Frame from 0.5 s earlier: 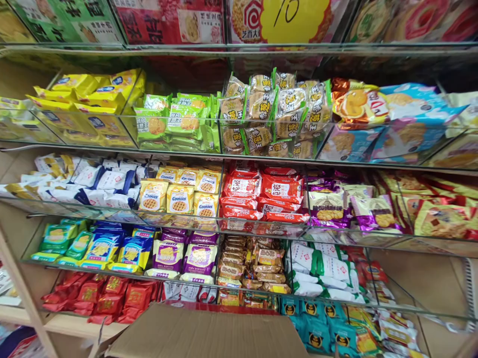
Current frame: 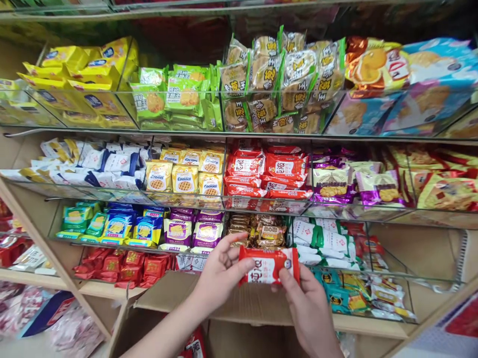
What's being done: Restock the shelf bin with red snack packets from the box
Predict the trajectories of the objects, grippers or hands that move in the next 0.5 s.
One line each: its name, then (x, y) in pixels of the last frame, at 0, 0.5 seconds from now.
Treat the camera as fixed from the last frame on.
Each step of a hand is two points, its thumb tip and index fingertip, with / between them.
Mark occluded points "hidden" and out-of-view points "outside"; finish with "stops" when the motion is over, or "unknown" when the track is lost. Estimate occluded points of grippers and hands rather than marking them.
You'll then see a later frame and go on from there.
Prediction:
left hand: (255, 262)/(248, 237) (255, 274)/(251, 251)
right hand: (280, 271)/(274, 260) (272, 266)/(269, 259)

